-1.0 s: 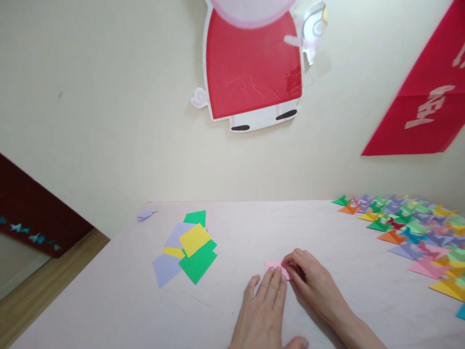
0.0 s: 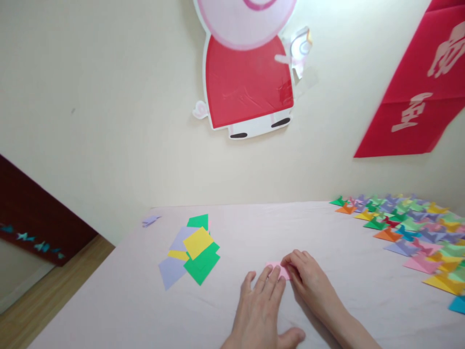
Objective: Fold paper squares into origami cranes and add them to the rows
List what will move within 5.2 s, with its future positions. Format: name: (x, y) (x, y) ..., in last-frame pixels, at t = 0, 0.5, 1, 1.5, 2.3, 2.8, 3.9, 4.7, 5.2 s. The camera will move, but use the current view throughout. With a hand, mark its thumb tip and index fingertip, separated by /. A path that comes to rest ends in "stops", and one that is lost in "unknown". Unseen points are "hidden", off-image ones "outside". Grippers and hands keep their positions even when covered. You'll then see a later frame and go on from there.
pink paper square: (280, 270) (279, 269) (283, 269) (289, 275) (272, 274) stops
left hand: (309, 337)/(287, 278) (285, 322)/(275, 278) (269, 299)/(264, 266) (274, 275)/(289, 267) (266, 296)/(267, 265) (297, 328)/(279, 280) (297, 326)/(279, 278) (293, 320)/(279, 280) (289, 324)/(267, 287)
right hand: (290, 264)/(284, 270) (281, 271)/(281, 258) (307, 272)/(296, 262) (300, 287)/(286, 289) (281, 263)/(282, 272) (275, 260)/(277, 268) (275, 258)/(275, 265) (276, 271)/(271, 257) (294, 270)/(280, 245)

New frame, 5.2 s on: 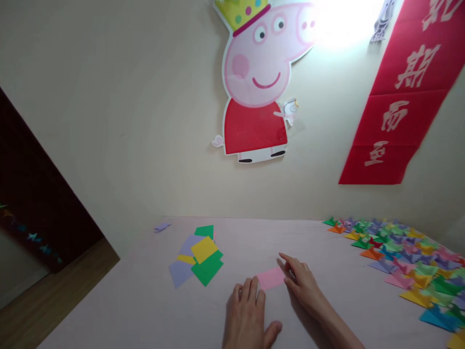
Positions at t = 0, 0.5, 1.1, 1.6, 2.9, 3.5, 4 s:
pink paper square: (271, 279) (270, 282) (274, 274) (264, 284) (267, 287) (268, 290) (271, 286)
left hand: (282, 324)/(264, 293) (265, 298)/(259, 273) (269, 277)/(264, 282) (260, 267)/(254, 260) (267, 273)/(264, 264) (267, 273)/(267, 271) (266, 276)/(267, 280)
right hand: (289, 280)/(277, 256) (286, 284)/(276, 261) (282, 272)/(283, 283) (275, 283)/(270, 275) (273, 282)/(271, 286) (272, 279)/(274, 287) (275, 277)/(275, 275)

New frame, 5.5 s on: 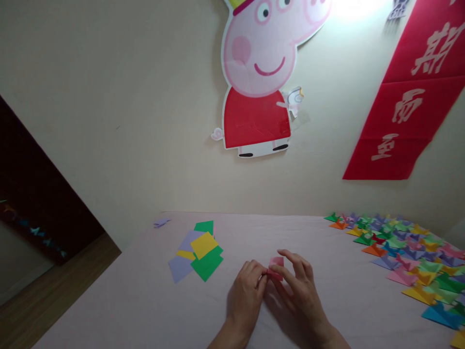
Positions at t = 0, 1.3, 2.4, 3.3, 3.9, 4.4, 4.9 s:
pink paper square: (275, 269) (271, 285) (276, 285) (276, 284) (277, 283) (274, 285) (273, 284)
left hand: (265, 274)/(271, 279) (269, 275)/(269, 280) (272, 296)/(281, 288) (270, 313)/(279, 299) (273, 314)/(279, 296) (271, 303)/(277, 303) (271, 304)/(275, 302)
right hand: (278, 275)/(271, 270) (272, 274)/(274, 282) (277, 273)/(276, 277) (282, 283)/(281, 292) (281, 287)/(282, 295) (279, 279)/(280, 286) (277, 279)/(279, 285)

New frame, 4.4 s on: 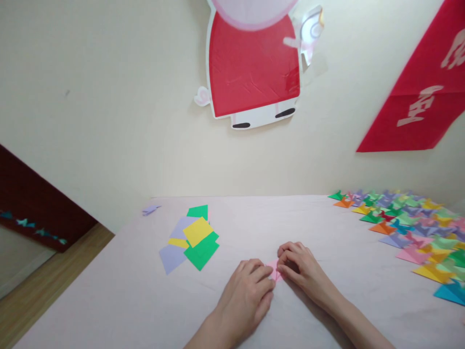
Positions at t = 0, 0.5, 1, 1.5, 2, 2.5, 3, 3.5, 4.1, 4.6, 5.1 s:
pink paper square: (275, 271) (273, 270) (274, 270) (275, 269) (275, 270) (276, 268) (276, 279) (277, 283) (275, 280) stops
left hand: (272, 293)/(278, 292) (272, 293)/(276, 291) (273, 297)/(280, 289) (275, 296)/(281, 286) (274, 296)/(278, 289) (273, 295)/(281, 285) (274, 301)/(279, 291) (273, 294)/(276, 291) (267, 282)/(271, 289) (263, 278)/(267, 281) (264, 277)/(266, 274)
right hand: (280, 264)/(281, 272) (278, 265)/(280, 271) (278, 264)/(280, 271) (280, 267)/(278, 267) (286, 266)/(280, 263) (284, 266)/(276, 256) (285, 275)/(282, 279) (292, 279)/(278, 281) (284, 280)/(282, 287) stops

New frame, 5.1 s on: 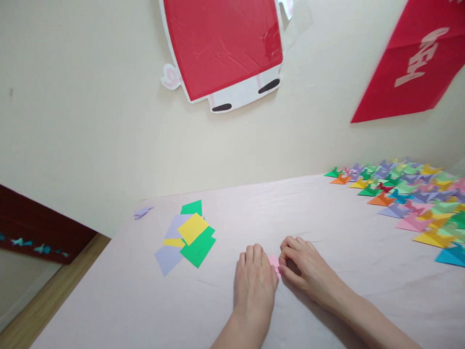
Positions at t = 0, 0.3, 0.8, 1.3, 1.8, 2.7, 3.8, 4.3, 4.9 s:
pink paper square: (275, 265) (274, 264) (276, 265) (276, 268) (275, 269) (273, 270) (266, 265) (289, 277) (287, 275)
left hand: (264, 265)/(266, 262) (264, 265)/(267, 263) (264, 266)/(267, 262) (263, 265)/(266, 262) (264, 267)/(269, 263) (260, 279)/(269, 265) (262, 260)/(266, 263) (305, 319)/(291, 279) (293, 314)/(296, 292)
right hand: (282, 264)/(284, 271) (283, 262)/(283, 268) (284, 261)/(279, 266) (286, 265)/(275, 265) (282, 267)/(275, 265) (290, 266)/(278, 267) (275, 268)/(273, 272) (295, 266)/(300, 282) (296, 277)/(297, 285)

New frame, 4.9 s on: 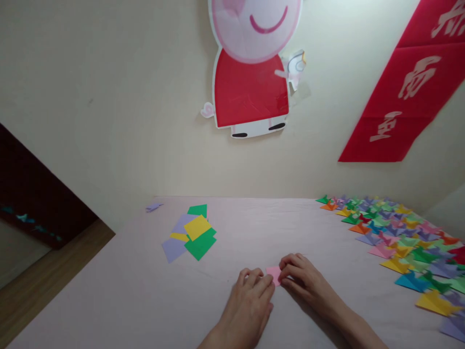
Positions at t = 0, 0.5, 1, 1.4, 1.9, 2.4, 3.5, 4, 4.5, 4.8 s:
pink paper square: (274, 275) (272, 274) (272, 273) (272, 274) (274, 273) (274, 275) (259, 281) (260, 279) stops
left hand: (274, 305)/(279, 289) (272, 302)/(278, 290) (272, 300)/(279, 283) (271, 300)/(278, 285) (272, 303)/(277, 282) (266, 309)/(270, 294) (261, 294)/(265, 278) (253, 281)/(257, 287) (253, 277)/(255, 283) (252, 275)/(253, 281)
right hand: (281, 277)/(281, 285) (279, 272)/(280, 278) (279, 272)/(280, 278) (281, 269)/(280, 274) (280, 276)/(277, 271) (285, 276)/(277, 268) (268, 276)/(263, 283) (268, 282)/(261, 284) (264, 275)/(266, 283) (264, 274)/(265, 281)

